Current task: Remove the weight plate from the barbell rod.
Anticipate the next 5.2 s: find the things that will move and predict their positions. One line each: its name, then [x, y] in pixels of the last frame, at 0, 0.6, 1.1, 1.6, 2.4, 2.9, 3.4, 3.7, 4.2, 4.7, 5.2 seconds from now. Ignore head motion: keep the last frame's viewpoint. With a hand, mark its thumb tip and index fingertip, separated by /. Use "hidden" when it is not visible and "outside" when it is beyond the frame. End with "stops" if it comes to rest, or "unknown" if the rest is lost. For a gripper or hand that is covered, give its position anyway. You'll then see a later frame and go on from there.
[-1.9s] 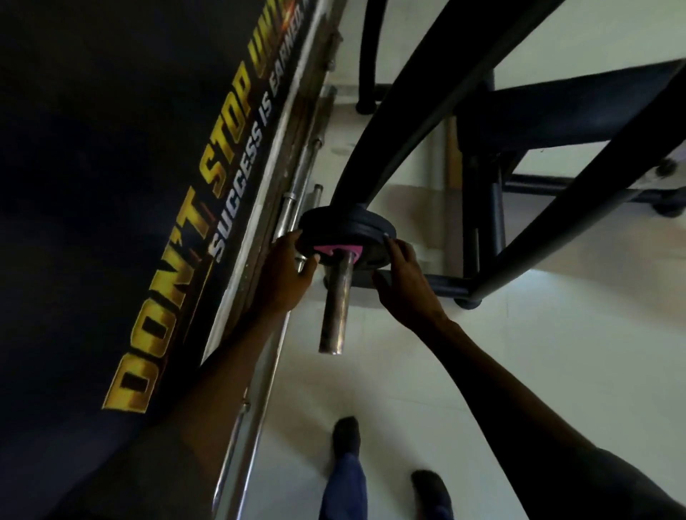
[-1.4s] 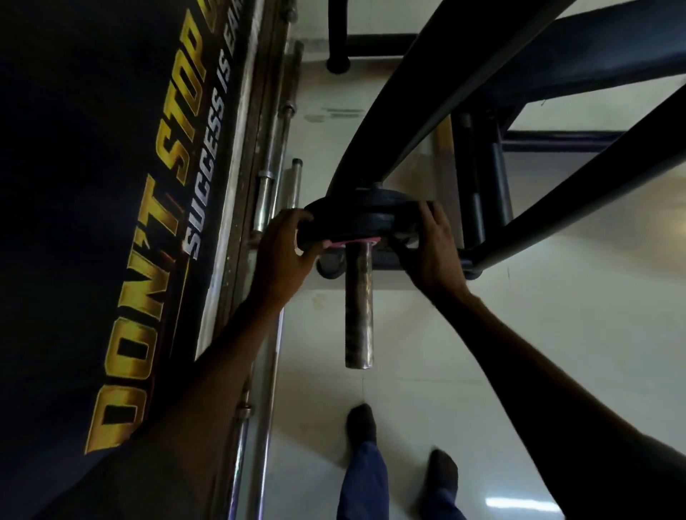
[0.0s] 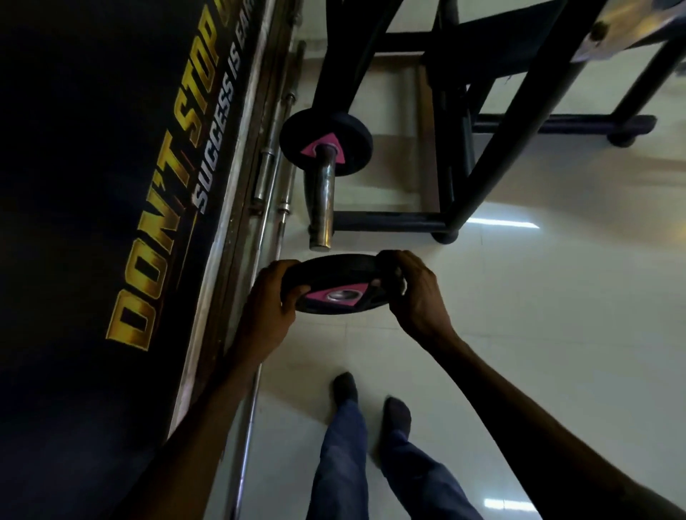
black weight plate with pink triangle: [342, 286] [562, 358] outside outside outside outside outside outside stops
left hand: [303, 286]/[297, 267] [522, 339]/[500, 289] outside outside outside outside outside outside [594, 334]/[545, 264] [359, 250]/[339, 215] [305, 150]/[291, 127]
right hand: [386, 279]/[379, 264] outside outside unknown

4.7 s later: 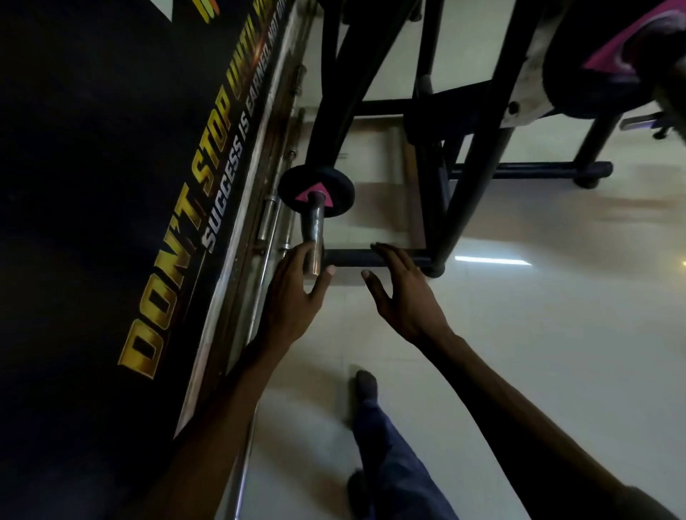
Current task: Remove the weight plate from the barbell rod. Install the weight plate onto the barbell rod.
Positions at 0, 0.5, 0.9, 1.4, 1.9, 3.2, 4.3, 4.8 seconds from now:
black weight plate with pink triangle: [316, 192] [316, 192] [317, 190] [315, 211] [311, 258] [594, 356] outside outside
left hand: [332, 268]/[317, 243] [296, 197]/[286, 179] [294, 183]/[287, 170] [289, 206]/[287, 197] [280, 256]/[278, 244] [584, 337]/[542, 281] outside outside
right hand: [365, 272]/[375, 243] [330, 198]/[338, 179] [334, 186]/[336, 172] [333, 200]/[333, 194] [337, 252]/[330, 238] outside outside outside

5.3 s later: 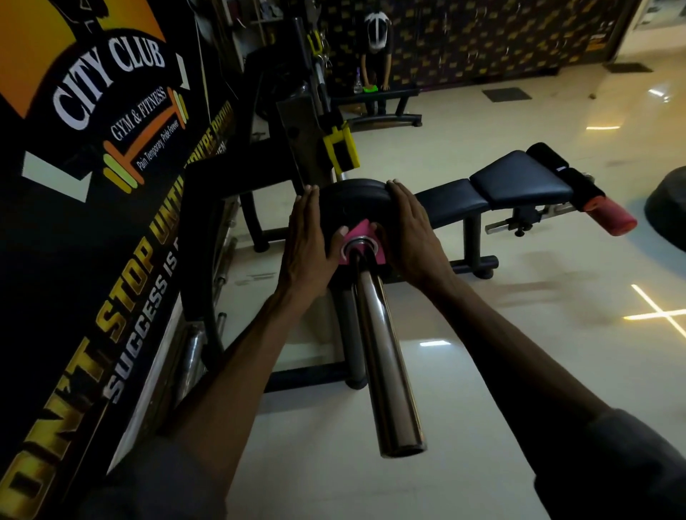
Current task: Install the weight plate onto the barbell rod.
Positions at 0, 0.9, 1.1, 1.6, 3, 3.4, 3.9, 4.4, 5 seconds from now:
left hand: [345, 227]/[313, 190] [371, 478]/[337, 384] outside/[396, 430] [684, 514]/[637, 409] outside outside outside outside/[679, 66] [604, 49]/[587, 50]
right hand: [373, 229]/[393, 185] [445, 455]/[482, 389] outside/[548, 464] outside outside outside outside outside [623, 44]/[618, 41]

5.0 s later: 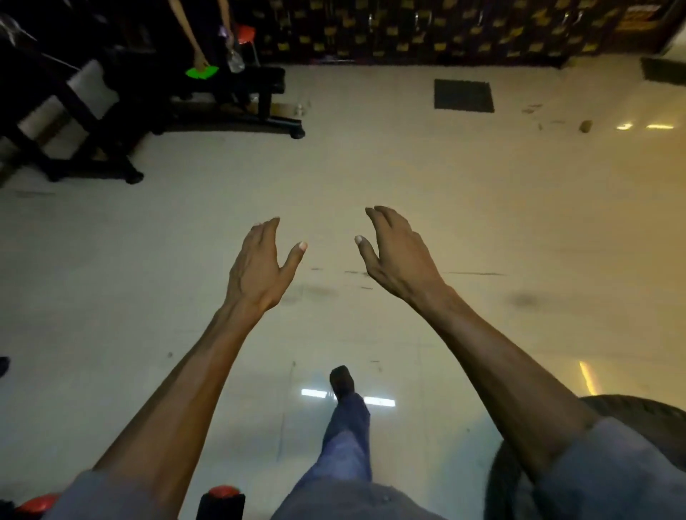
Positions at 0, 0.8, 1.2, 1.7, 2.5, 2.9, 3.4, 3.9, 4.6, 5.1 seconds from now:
left hand: [299, 242]/[273, 218] [81, 110]/[53, 108] outside outside outside outside outside outside outside outside
right hand: [365, 236]/[374, 210] [118, 95]/[119, 83] outside outside outside outside outside outside outside outside

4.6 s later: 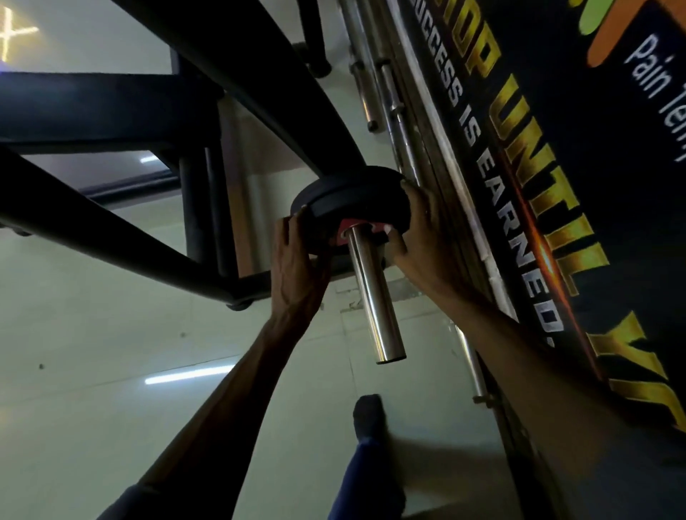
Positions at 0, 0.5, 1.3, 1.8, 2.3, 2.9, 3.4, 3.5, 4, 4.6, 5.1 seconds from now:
black weight plate with red triangle: [355, 218] [365, 230] [402, 376] outside hidden hidden hidden hidden outside outside outside
left hand: [326, 252]/[307, 216] [317, 249]/[318, 241] [364, 435]/[353, 398] outside unknown
right hand: [388, 226]/[406, 184] [396, 232]/[399, 211] [452, 386]/[444, 355] outside unknown

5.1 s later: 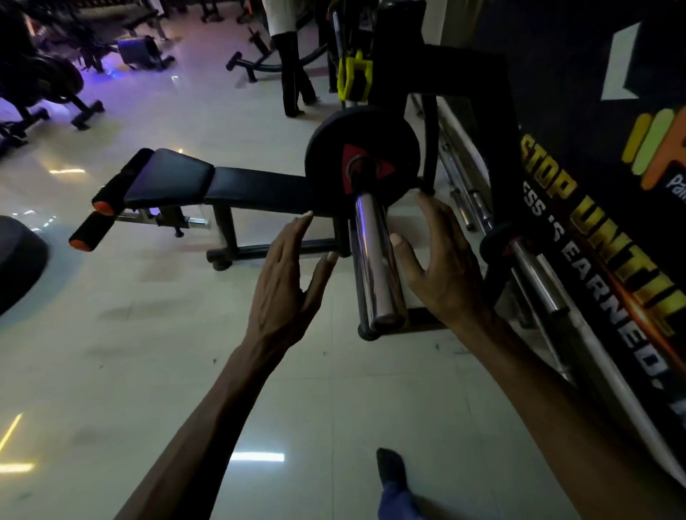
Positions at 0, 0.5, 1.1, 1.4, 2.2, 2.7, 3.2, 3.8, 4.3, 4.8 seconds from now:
black weight plate with red triangle: [509, 242] [509, 242] [509, 242] [509, 242] [513, 242] [512, 249] [545, 319] [581, 352] [501, 339] [391, 322]
left hand: [332, 256]/[307, 215] [408, 407]/[384, 345] [566, 371]/[535, 322] [588, 300]/[559, 268] [514, 242]/[498, 225] [513, 239]/[500, 238] [534, 319]/[531, 306] [605, 345]/[580, 332] unknown
right hand: [398, 234]/[420, 191] [467, 388]/[493, 335] [622, 369]/[638, 333] [628, 305]/[639, 279] [548, 230]/[554, 213] [547, 234]/[547, 228] [600, 308]/[594, 293] [661, 336]/[658, 312] unknown

